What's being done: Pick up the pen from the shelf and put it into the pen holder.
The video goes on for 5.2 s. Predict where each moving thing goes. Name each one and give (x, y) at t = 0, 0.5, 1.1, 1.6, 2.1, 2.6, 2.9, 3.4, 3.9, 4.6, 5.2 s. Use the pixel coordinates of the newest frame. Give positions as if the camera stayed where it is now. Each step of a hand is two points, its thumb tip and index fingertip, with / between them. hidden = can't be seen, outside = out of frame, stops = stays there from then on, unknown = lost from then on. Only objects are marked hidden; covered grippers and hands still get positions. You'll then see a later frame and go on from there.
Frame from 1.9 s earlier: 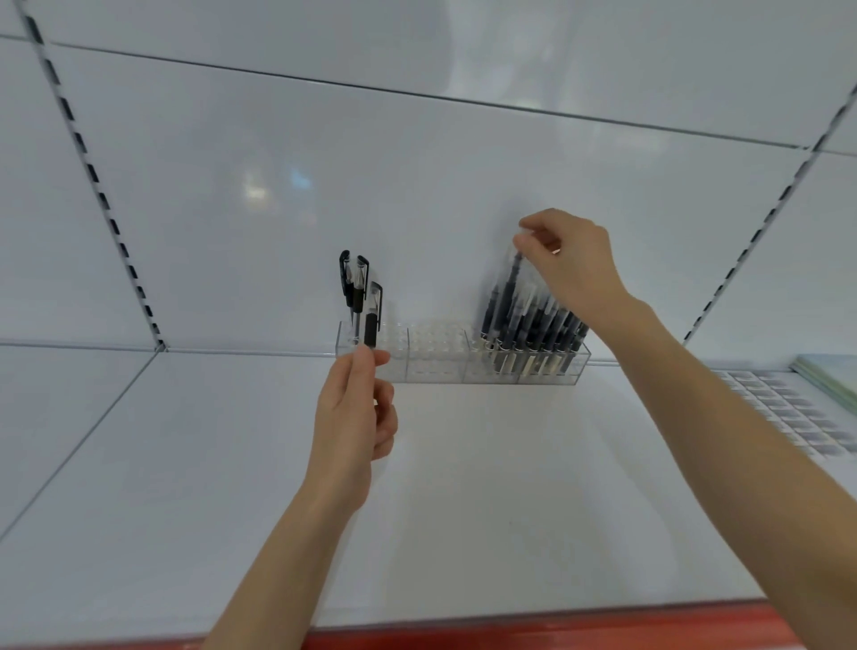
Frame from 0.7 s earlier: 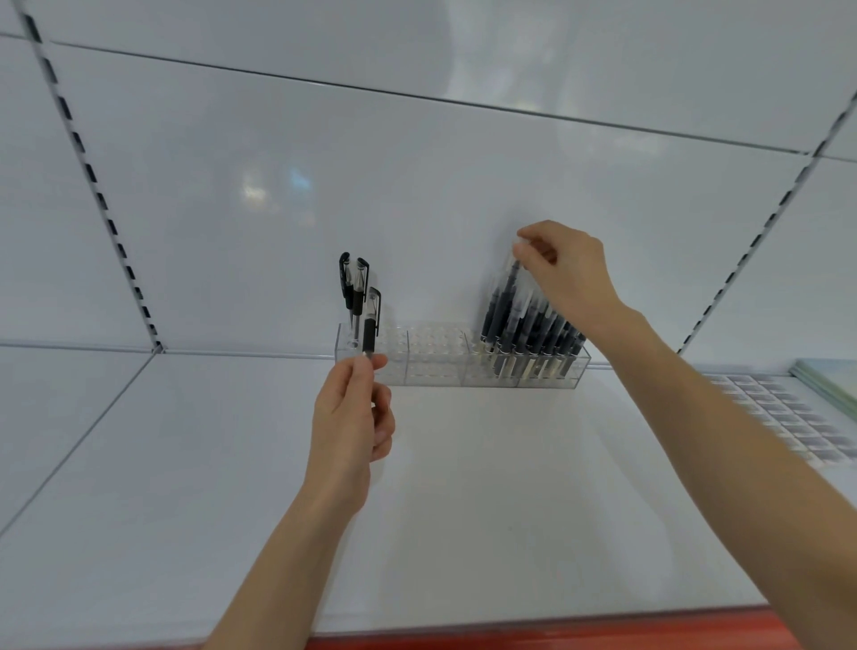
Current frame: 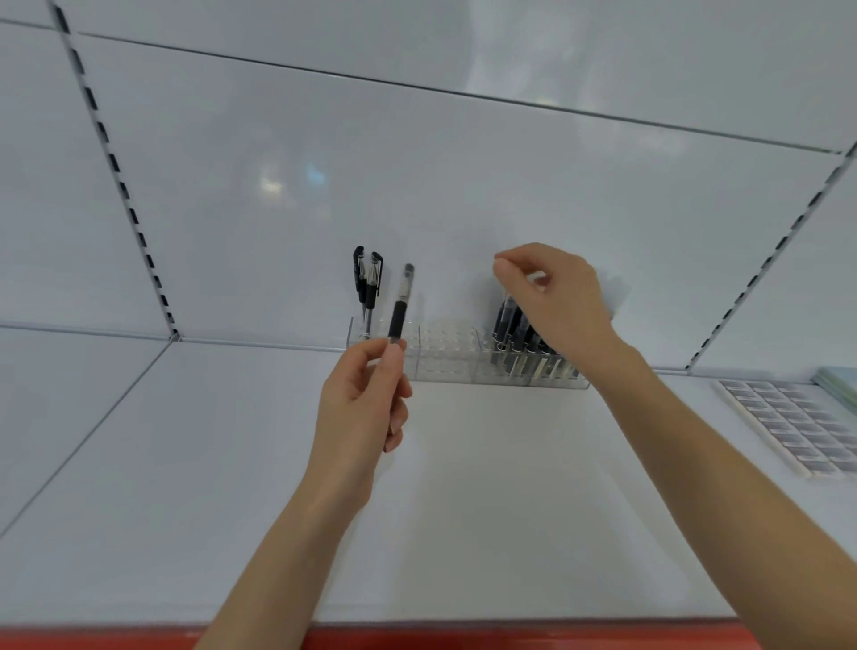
clear pen with black grip and clip: (398, 322) (412, 327) (369, 302) stops
left hand: (398, 344)/(413, 348) (399, 387)/(398, 359) (364, 458)/(342, 422) (366, 457)/(344, 426) (153, 516)/(119, 464) unknown
right hand: (499, 260)/(489, 262) (428, 277)/(432, 274) (368, 268)/(371, 263) (391, 331)/(396, 305) (315, 347)/(315, 317) outside outside outside outside outside outside

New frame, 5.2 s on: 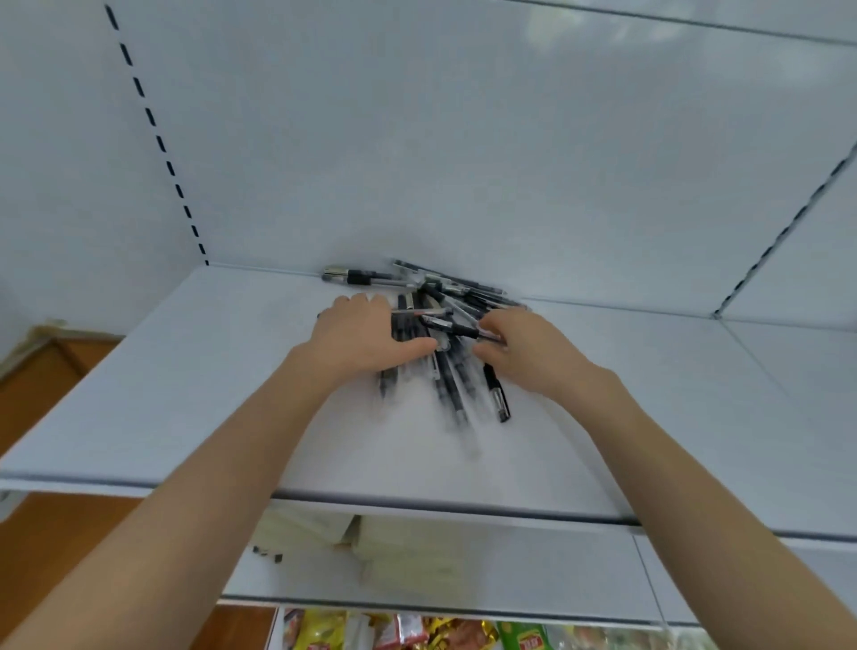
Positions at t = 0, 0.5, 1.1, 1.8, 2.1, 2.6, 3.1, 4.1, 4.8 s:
clear pen with black grip and clip: hidden (501, 351) (515, 333) (474, 279) (510, 300) outside outside outside outside
bunch of black pens: (399, 342) (396, 338) (395, 316) (388, 312) (446, 337) (756, 454) outside outside outside
left hand: (439, 340)/(380, 322) (431, 351)/(396, 344) (390, 337)/(377, 334) (427, 295)/(426, 317) (482, 343)/(478, 356) (789, 424)/(811, 455) outside outside outside
right hand: (473, 340)/(484, 332) (482, 341)/(495, 342) (497, 312)/(505, 320) (478, 258)/(467, 258) (531, 266)/(521, 268) outside outside outside outside

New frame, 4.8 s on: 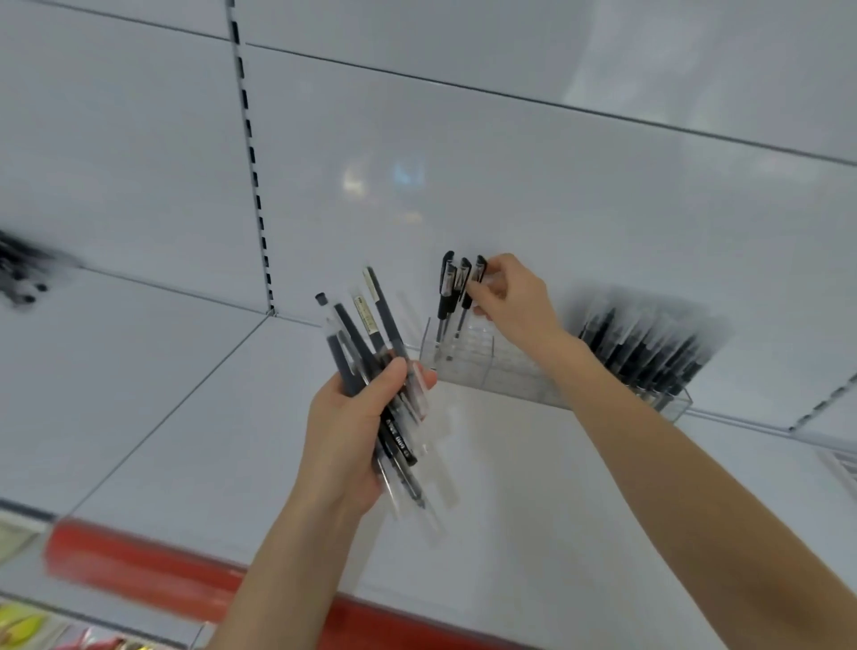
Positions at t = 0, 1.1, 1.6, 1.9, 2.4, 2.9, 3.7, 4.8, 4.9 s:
bunch of black pens: (376, 382) (416, 381) (450, 401) (442, 403) (441, 406) (446, 412) (401, 404) (358, 416) (362, 417)
dark pen with frosted cap: hidden (510, 394) (651, 315) (617, 327) hidden hidden hidden hidden hidden
dark pen with frosted cap: hidden hidden hidden hidden hidden (486, 368) (471, 389) (458, 322) (458, 322)
left hand: (406, 360)/(413, 357) (450, 353)/(445, 348) (486, 377)/(486, 370) (477, 379)/(478, 370) (477, 382)/(478, 372) (481, 389)/(486, 380) (438, 373)/(444, 381) (391, 382)/(394, 365) (394, 383)/(395, 366)
right hand: (470, 279)/(478, 270) (554, 423)/(552, 412) (683, 277)/(699, 263) (639, 286)/(639, 254) (614, 308)/(618, 287) (561, 311)/(559, 315) (475, 380)/(461, 365) (463, 300)/(464, 297) (462, 300)/(463, 299)

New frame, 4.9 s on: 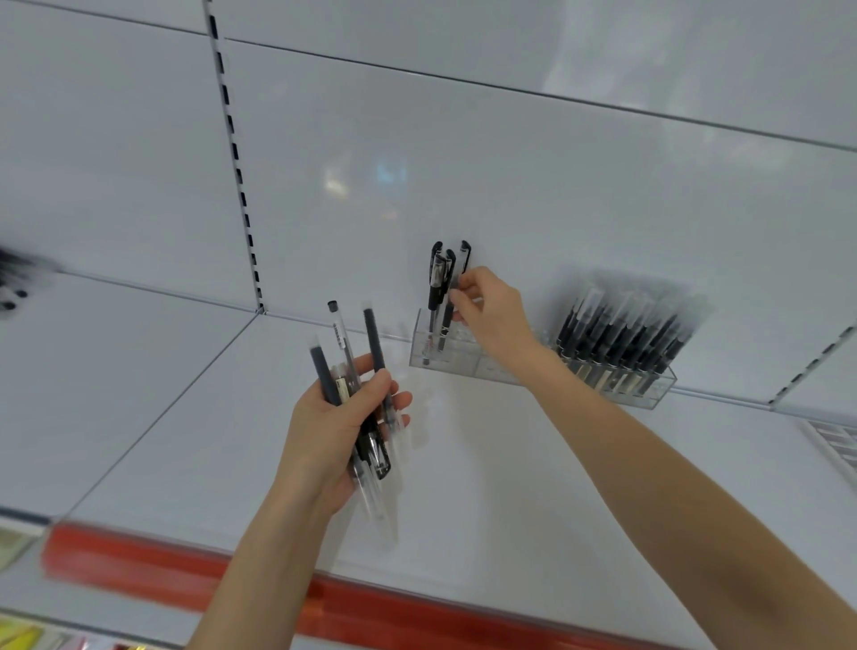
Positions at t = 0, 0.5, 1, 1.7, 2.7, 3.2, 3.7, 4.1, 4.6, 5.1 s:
bunch of black pens: (359, 406) (377, 407) (373, 403) (440, 404) (437, 409) (437, 408) (415, 412) (422, 415) stops
dark pen with frosted cap: (449, 311) (450, 309) (458, 302) (575, 291) (557, 315) hidden hidden hidden hidden hidden
dark pen with frosted cap: hidden hidden hidden hidden hidden (477, 371) (479, 363) (577, 290) (570, 293) (564, 311)
left hand: (389, 371)/(389, 355) (407, 374)/(409, 367) (406, 372)/(409, 364) (474, 378)/(477, 368) (471, 381)/(472, 370) (474, 377)/(481, 371) (450, 362)/(462, 375) (442, 366)/(464, 368) (455, 380)/(452, 351) (466, 381)/(432, 318)
right hand: (452, 289)/(452, 288) (475, 292)/(473, 281) (463, 271)/(465, 268) (593, 247)/(593, 219) (573, 268)/(567, 277) (481, 315)/(483, 302) (477, 371)/(464, 348) (585, 263)/(607, 218) (590, 245)/(594, 227) (582, 263)/(575, 256)

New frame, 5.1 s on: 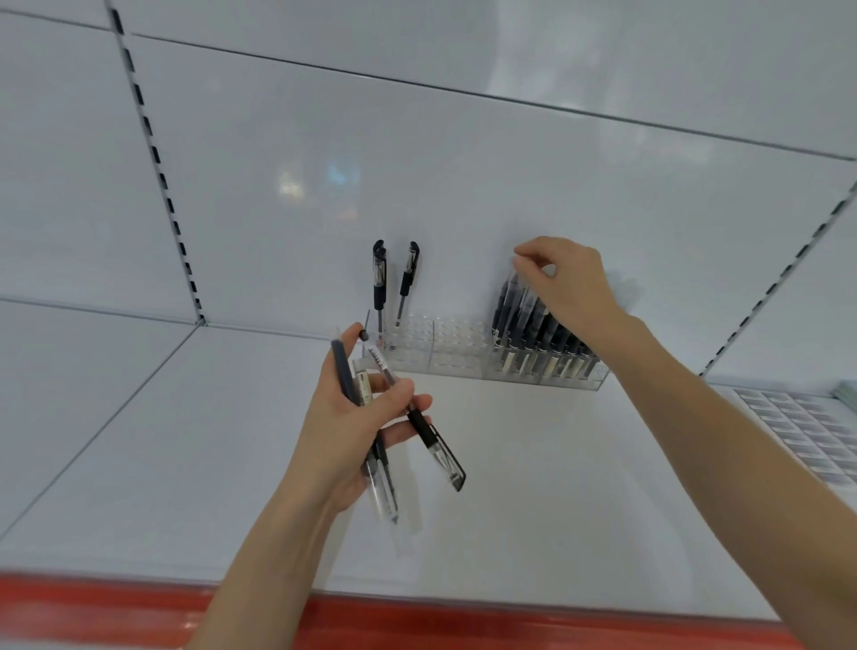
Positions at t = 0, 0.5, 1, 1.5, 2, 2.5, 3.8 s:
bunch of black pens: (367, 420) (351, 418) (334, 417) (313, 432) (313, 421) (315, 420) hidden
clear pen with black grip and clip: (411, 410) (432, 404) (392, 361) (450, 277) (402, 291) (396, 300) (396, 300)
left hand: (411, 378)/(374, 317) (374, 359)/(358, 355) (329, 343)/(313, 361) (294, 345)/(307, 354) (307, 364)/(305, 337) (300, 355)/(303, 356) (364, 359)/(382, 349)
right hand: (520, 255)/(513, 249) (520, 270)/(510, 261) (460, 343)/(458, 348) (484, 243)/(484, 229) (411, 239)/(401, 236) (410, 254)/(405, 238) (533, 257)/(531, 249)

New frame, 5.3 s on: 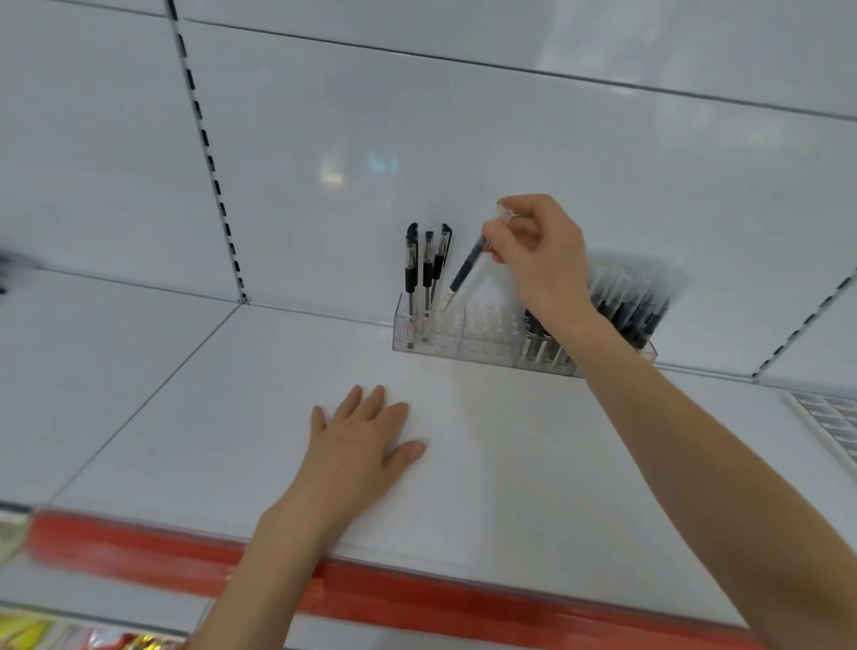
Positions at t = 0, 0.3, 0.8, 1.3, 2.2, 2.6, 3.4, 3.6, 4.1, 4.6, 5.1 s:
dark pen with frosted cap: (471, 263) (499, 260) (536, 259) (531, 272) (519, 299) (519, 299) hidden hidden hidden hidden hidden
left hand: (429, 441)/(410, 399) (420, 445)/(408, 400) (425, 444)/(408, 399) (423, 442)/(408, 400) (414, 434)/(391, 411) (229, 574)/(227, 536) unknown
right hand: (489, 221)/(498, 204) (512, 216)/(514, 196) (554, 214)/(553, 198) (542, 228)/(543, 209) (551, 299)/(539, 282) (336, 523)/(318, 486) outside outside outside outside outside

